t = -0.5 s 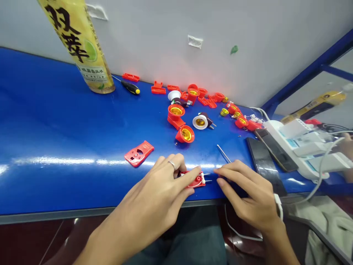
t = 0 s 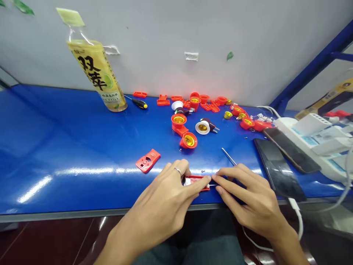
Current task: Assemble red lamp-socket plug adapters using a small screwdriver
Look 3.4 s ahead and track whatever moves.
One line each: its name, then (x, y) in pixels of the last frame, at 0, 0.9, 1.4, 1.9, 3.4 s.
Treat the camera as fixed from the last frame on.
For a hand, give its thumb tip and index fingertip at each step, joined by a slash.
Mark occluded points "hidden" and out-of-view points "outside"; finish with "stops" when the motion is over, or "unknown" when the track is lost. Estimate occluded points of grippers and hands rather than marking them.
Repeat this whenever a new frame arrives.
flat red plug cover: (148, 160) (148, 160) (150, 162) (143, 159) (196, 178)
left hand: (191, 189)/(214, 177) (198, 196)/(206, 174) (145, 164)/(148, 161) (141, 158)/(142, 162) (190, 177)/(191, 184)
right hand: (223, 185)/(214, 179) (242, 194)/(236, 189) unknown

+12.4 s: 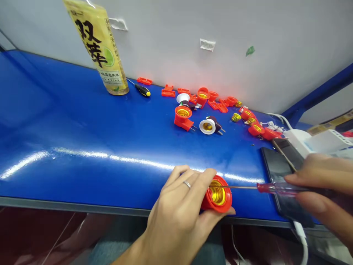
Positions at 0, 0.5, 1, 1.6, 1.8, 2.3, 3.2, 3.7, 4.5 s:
red plug base with two metal pins: hidden hidden (207, 205) (204, 157) (203, 156) (195, 157) stops
flat red plug cover: hidden hidden (205, 203) (203, 154) (202, 154) (194, 154) (188, 156) stops
red lamp socket with brass thread: (217, 194) (215, 194) (216, 192) (203, 146) (202, 146) (202, 147) (203, 138) (202, 141) (202, 145)
screwdriver with clear and red handle: hidden hidden hidden (231, 129) (223, 123) (218, 123) (226, 120) (226, 122) (220, 124)
left hand: (231, 202)/(221, 174) (228, 201)/(219, 175) (218, 214)/(218, 169) (199, 159)/(210, 135) (198, 158)/(207, 132) (198, 161)/(206, 132) (208, 135)/(199, 148) (209, 141)/(201, 146) (207, 153)/(199, 146)

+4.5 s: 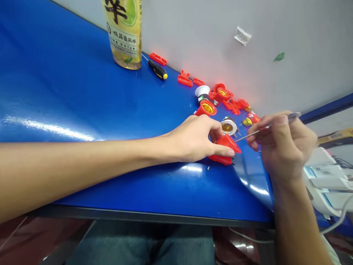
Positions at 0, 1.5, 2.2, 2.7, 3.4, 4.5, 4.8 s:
flat red plug cover: (221, 158) (229, 155) (229, 157) (228, 157) (229, 156) stops
screwdriver with clear and red handle: (264, 129) (261, 127) (265, 125) (268, 135) (265, 123) (269, 129) (272, 127)
left hand: (235, 155)/(222, 146) (217, 156)/(218, 147) (218, 158)/(218, 150) (218, 158)/(218, 150) (218, 156)/(216, 149) stops
right hand: (277, 116)/(261, 126) (257, 112)/(257, 125) (271, 111)/(284, 95) (273, 109)/(286, 111) (278, 113)/(304, 81) (276, 115)/(296, 96) (282, 117)/(296, 103)

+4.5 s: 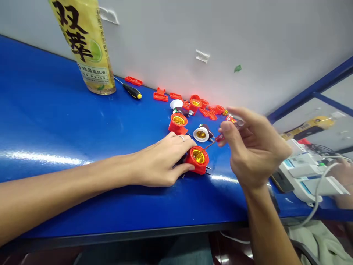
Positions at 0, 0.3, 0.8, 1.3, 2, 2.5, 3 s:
screwdriver with clear and red handle: (219, 138) (218, 137) (220, 136) (222, 137) (219, 141) (232, 146) (225, 148)
left hand: (194, 166)/(193, 160) (194, 165)/(193, 158) (194, 164)/(192, 158) (195, 166)/(193, 159) (193, 168)/(193, 160) (189, 165)/(199, 156) (189, 165)/(198, 154)
right hand: (223, 126)/(230, 111) (225, 128)/(227, 117) (231, 126)/(228, 108) (227, 123)/(227, 111) (221, 129)/(227, 126) (246, 136)/(245, 128) (232, 144)/(236, 130)

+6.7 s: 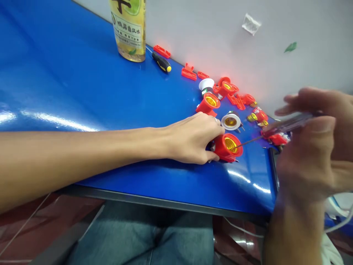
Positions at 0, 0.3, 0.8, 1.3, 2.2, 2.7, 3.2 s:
red plug base with two metal pins: (228, 159) (229, 158) (229, 159) (229, 159) (228, 156) (226, 154) (221, 153)
screwdriver with clear and red handle: (267, 135) (269, 138) (271, 139) (271, 137) (271, 135) (274, 132) (276, 137)
right hand: (309, 115)/(310, 89) (291, 116)/(302, 113) (293, 125)/(306, 104) (296, 126)/(321, 91) (301, 120)/(316, 93) (278, 111)/(312, 101) (285, 137)/(300, 119)

